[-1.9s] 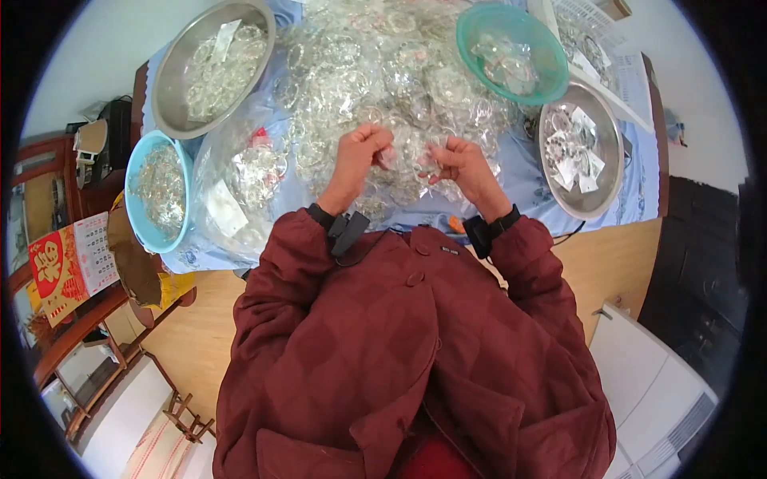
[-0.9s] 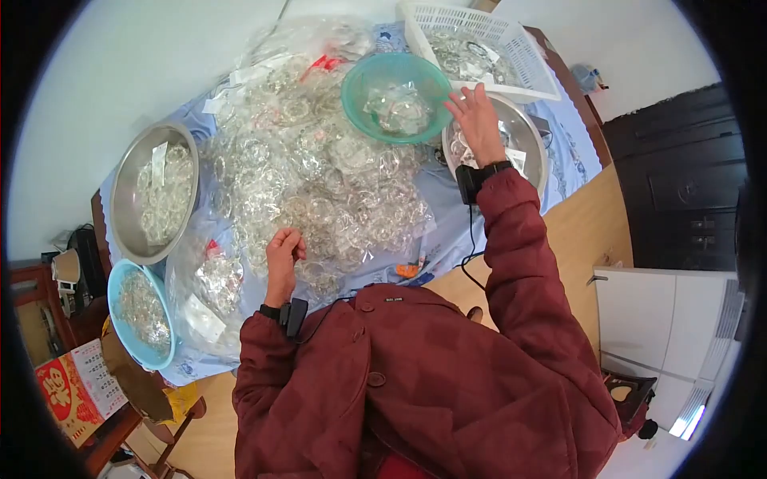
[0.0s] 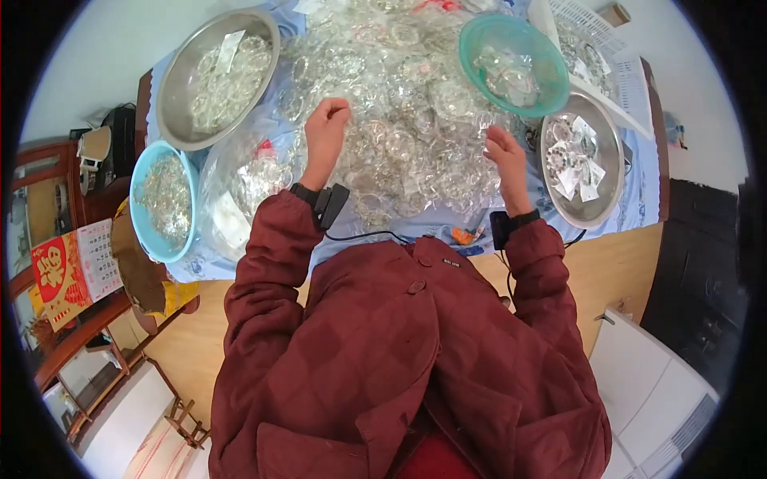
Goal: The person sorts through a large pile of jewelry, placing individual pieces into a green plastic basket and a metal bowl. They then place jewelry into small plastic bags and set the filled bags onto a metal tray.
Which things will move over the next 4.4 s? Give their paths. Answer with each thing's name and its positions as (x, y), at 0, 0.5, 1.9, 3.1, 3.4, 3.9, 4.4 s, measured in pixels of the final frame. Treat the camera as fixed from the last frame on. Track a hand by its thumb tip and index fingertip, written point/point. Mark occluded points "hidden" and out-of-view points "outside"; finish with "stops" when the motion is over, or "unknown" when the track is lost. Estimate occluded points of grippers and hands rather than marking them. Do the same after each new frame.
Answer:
bracelet in small clear bag: (453, 101) (453, 101) (521, 99) hidden hidden hidden hidden
small clear plastic bag: hidden hidden hidden (502, 196) (502, 196) (504, 185) (430, 184)
left hand: (345, 112)/(345, 106) (410, 90)/(419, 64) (397, 160)/(399, 166) (392, 179)/(394, 177) (390, 179)/(393, 177) (398, 176)/(402, 175) (414, 187)/(412, 190)
right hand: (488, 140)/(491, 128) (447, 153)/(444, 136) (533, 114)/(529, 112) (505, 196)/(516, 187) (495, 192)/(506, 181) (504, 184)/(506, 183) (441, 180)/(440, 175)

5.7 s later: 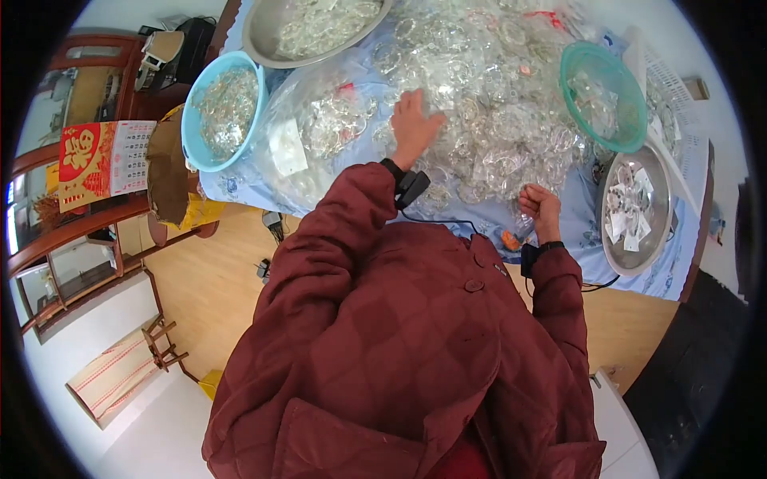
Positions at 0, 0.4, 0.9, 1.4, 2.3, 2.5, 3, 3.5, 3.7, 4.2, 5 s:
left hand: (439, 115)/(418, 88) (487, 139)/(494, 110) (417, 56)/(388, 31) (467, 45)/(453, 26) (508, 7)/outside (532, 12)/outside (537, 61)/(547, 50) (531, 126)/(544, 123) (529, 123)/(543, 118) (427, 157)/(426, 127) (453, 152)/(458, 124)
right hand: (530, 188)/(527, 184) (530, 188)/(528, 185) (530, 187)/(528, 186) (530, 187)/(527, 186) (532, 186)/(528, 186) (532, 185)/(528, 187) (532, 186)/(527, 188) (534, 187)/(530, 188) (531, 189)/(528, 189) (544, 191)/(540, 188) (493, 115)/(509, 110)

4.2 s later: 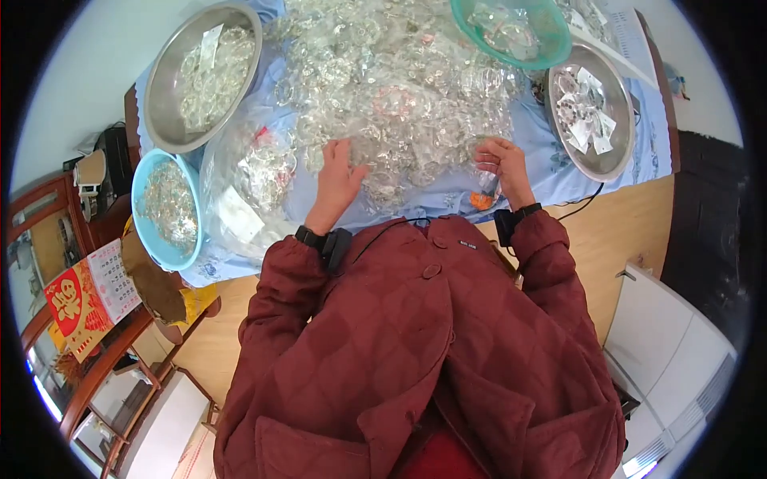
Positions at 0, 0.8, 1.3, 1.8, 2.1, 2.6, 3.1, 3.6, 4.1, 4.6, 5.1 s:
pinkish bracelet in small clear bag: (394, 99) (397, 93) (398, 115) (388, 164) (400, 161) (409, 160) (480, 53) (498, 30) stops
silver bangle in small clear bag: hidden hidden hidden hidden hidden hidden (301, 140) (309, 123) (364, 107) (397, 108) (427, 92)
left hand: (361, 166)/(347, 138) (384, 150)/(374, 121) (380, 122)/(375, 113) (376, 161)/(379, 164) (356, 169)/(362, 167) (334, 185)/(338, 181) (304, 145)/(293, 137) (314, 130)/(298, 122) (347, 113)/(344, 105) (378, 107)/(377, 98) (363, 100)/(359, 92)
right hand: (491, 141)/(487, 139) (404, 95)/(419, 80) (419, 105)/(419, 103) (404, 159)/(403, 155) (415, 152)/(415, 150) (424, 150)/(421, 147) (492, 68)/(488, 64) (522, 74)/(522, 64) (448, 104)/(441, 96) (417, 104)/(408, 103) (434, 90)/(430, 91)

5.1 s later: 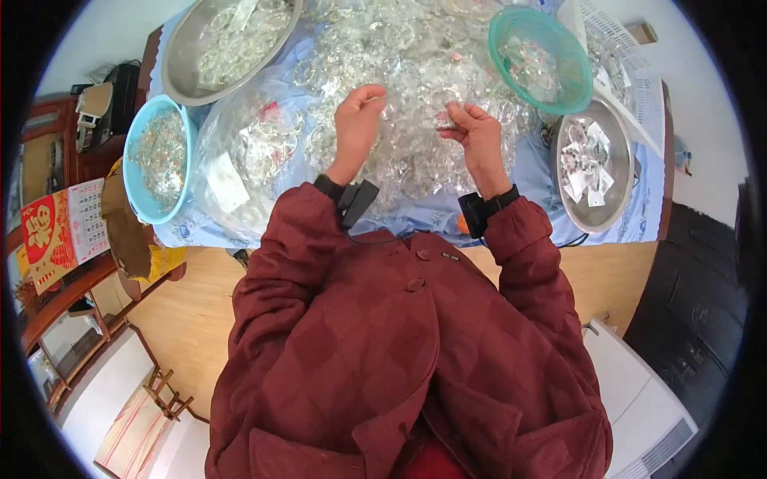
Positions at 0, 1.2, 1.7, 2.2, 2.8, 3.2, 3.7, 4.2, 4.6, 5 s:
silver bangle in small clear bag: (445, 108) (452, 169) (448, 186) (428, 175) (441, 187) (458, 201) hidden hidden hidden hidden
silver bracelet in clear pouch: hidden hidden (342, 115) (368, 119) (279, 144) stops
left hand: (382, 99)/(380, 90) (313, 99)/(312, 98) (333, 116)/(318, 102) (351, 121)/(348, 112) (263, 167)/(267, 164) (328, 185)/(328, 176) (356, 165)/(333, 140) (422, 243)/(440, 226) (418, 247)/(433, 229) (417, 250)/(429, 240)
right hand: (453, 107)/(448, 107) (456, 134)/(454, 136) (445, 156)/(442, 157) (426, 147)/(422, 147) (431, 157)/(427, 156) (456, 174)/(452, 173) (470, 187)/(471, 167) (474, 192)/(473, 173) (467, 197)/(472, 174) (460, 207)/(470, 187)

